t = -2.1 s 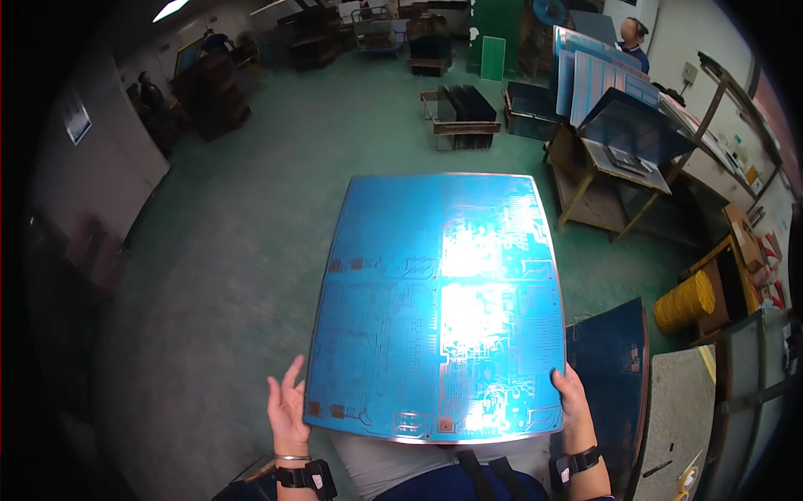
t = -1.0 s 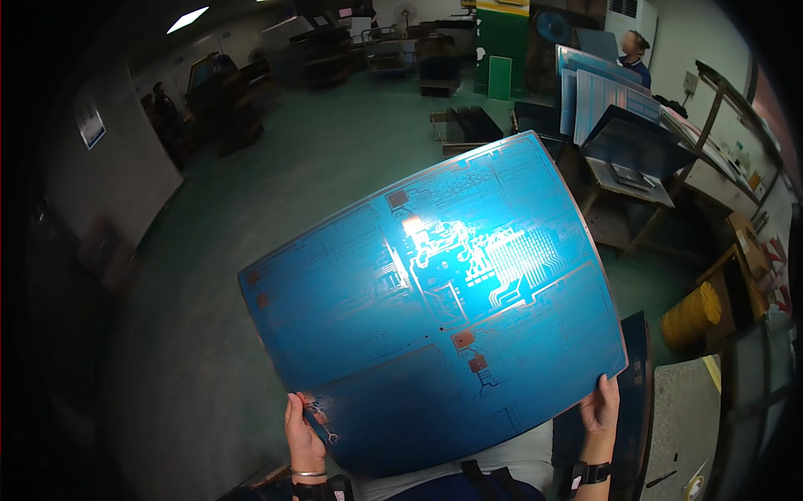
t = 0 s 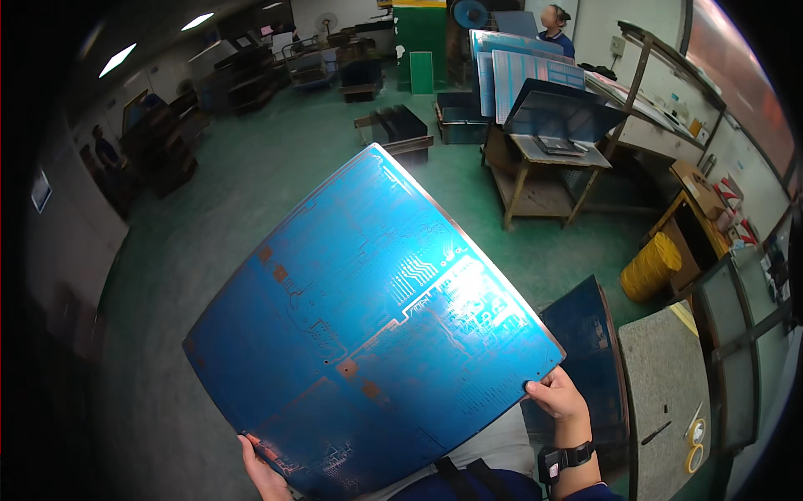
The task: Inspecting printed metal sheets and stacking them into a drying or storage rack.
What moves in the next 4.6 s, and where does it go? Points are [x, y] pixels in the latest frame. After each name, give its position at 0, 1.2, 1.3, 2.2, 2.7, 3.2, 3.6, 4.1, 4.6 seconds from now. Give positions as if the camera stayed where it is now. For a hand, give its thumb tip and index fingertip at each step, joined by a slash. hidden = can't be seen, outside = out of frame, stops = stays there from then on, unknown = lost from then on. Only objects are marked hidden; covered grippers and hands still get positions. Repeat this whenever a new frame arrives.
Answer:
blue printed circuit sheet: [364, 341] [339, 339] [341, 339] [343, 328] [340, 327] [344, 325] [354, 330] [388, 325] [395, 340]
left hand: [238, 436]/[251, 437] [228, 444]/[251, 447] [227, 446]/[250, 447] [228, 444]/[258, 453] [227, 447]/[255, 455] [229, 444]/[259, 455] [236, 442]/[259, 439] [260, 431]/[284, 416] [260, 421]/[292, 399]
right hand: [528, 383]/[520, 359] [512, 379]/[504, 363] [512, 379]/[503, 366] [514, 387]/[512, 382] [513, 385]/[513, 385] [513, 394]/[511, 375] [517, 389]/[517, 368] [538, 374]/[543, 352] [559, 350]/[549, 340]

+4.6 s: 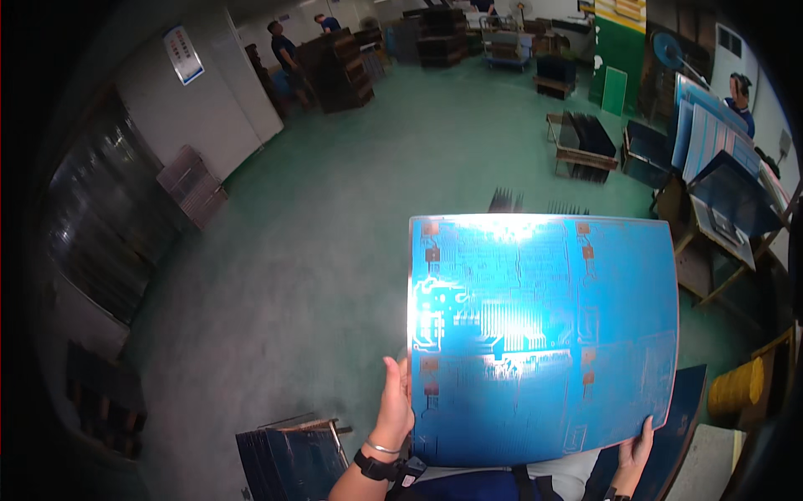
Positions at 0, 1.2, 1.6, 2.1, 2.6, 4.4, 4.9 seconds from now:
blue printed circuit sheet: [546, 341] [562, 330] [627, 272] [544, 266] [546, 281] hidden hidden
left hand: [387, 358]/[427, 350] [442, 362]/[449, 367] [512, 370]/[519, 381] [445, 336]/[457, 337] [451, 334]/[460, 336] [447, 341]/[466, 349] [430, 359]/[465, 371]
right hand: [649, 417]/[646, 405] [614, 425]/[615, 408] [676, 338]/[677, 326] [563, 287]/[566, 278] [566, 263]/[572, 250] [683, 390]/[672, 377] [665, 401]/[654, 387]

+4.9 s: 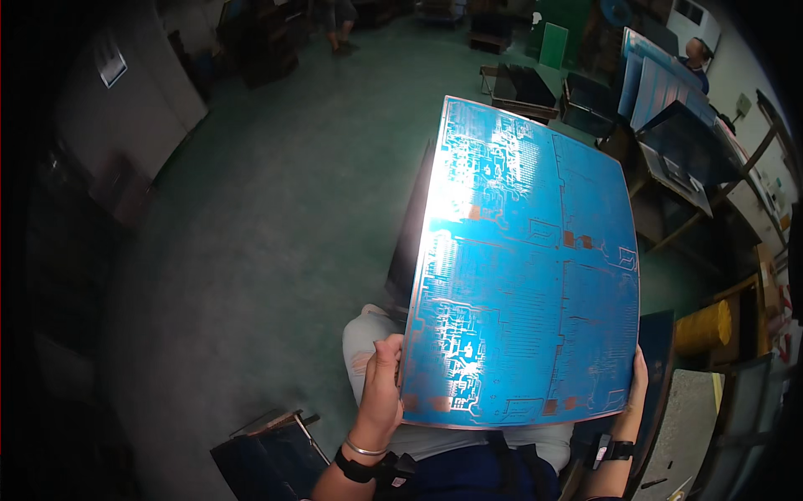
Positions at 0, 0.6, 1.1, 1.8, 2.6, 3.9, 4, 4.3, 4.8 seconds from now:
blue printed circuit sheet: [529, 269] [543, 275] [540, 282] [534, 292] [504, 272] [472, 248] [469, 252] [468, 288] [476, 295]
left hand: [379, 338]/[421, 345] [380, 354]/[427, 356] [370, 355]/[419, 353] [351, 353]/[402, 358] [331, 343]/[353, 356] [312, 351]/[328, 340] [308, 352]/[325, 342] [288, 355]/[307, 352] [292, 356]/[312, 370]
right hand: [641, 350]/[626, 336] [637, 362]/[624, 347] [642, 359]/[628, 342] [644, 363]/[630, 344] [612, 366]/[606, 346] [631, 325]/[623, 306] [638, 330]/[631, 311] [624, 351]/[616, 341] [617, 356]/[609, 351]

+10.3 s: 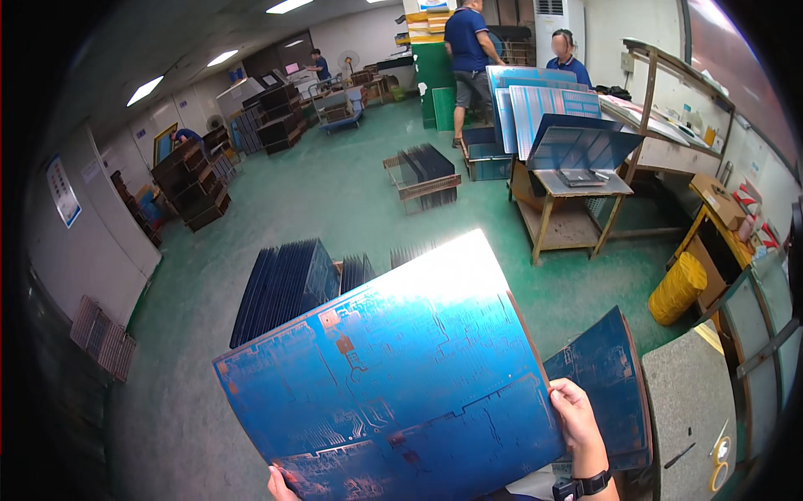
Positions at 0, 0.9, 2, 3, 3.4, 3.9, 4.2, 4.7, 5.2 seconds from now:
blue printed circuit sheet: [391, 386] [391, 386] [398, 383] [582, 383] [580, 389] [543, 365] stops
blue printed circuit sheet: hidden hidden hidden [373, 335] [373, 335] [373, 335] [384, 327] [394, 322] [408, 299]
right hand: [552, 392]/[546, 390] [550, 392]/[542, 389] [545, 395]/[534, 395] [630, 380]/[630, 389] [632, 394]/[635, 385] [419, 368]/[414, 359] [381, 365]/[389, 354] [395, 370]/[398, 347] [456, 306]/[457, 297]

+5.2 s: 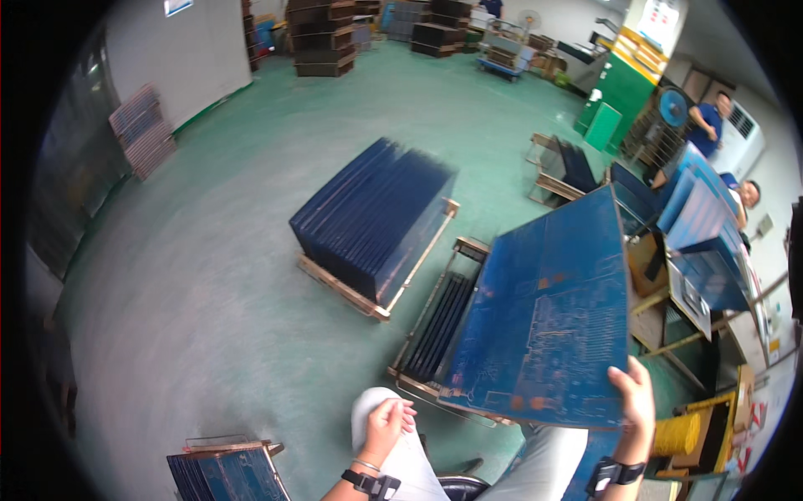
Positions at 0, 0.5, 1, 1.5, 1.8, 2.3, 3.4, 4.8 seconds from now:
blue printed circuit sheet: [552, 319] [581, 380] [584, 389] [583, 381] [591, 377] [592, 373] [570, 378] [574, 385]
left hand: [399, 404]/[410, 405] [436, 411]/[448, 416] [410, 440]/[438, 449] [410, 462]/[449, 466] [414, 465]/[446, 468] [400, 456]/[432, 457] [347, 426]/[382, 446] [400, 464]/[427, 463]
right hand: [608, 373]/[605, 358] [633, 477]/[627, 464] [631, 480]/[622, 461] [614, 480]/[609, 461] [615, 479]/[610, 460] [621, 482]/[618, 461] [621, 488]/[613, 469] [609, 469]/[599, 461]

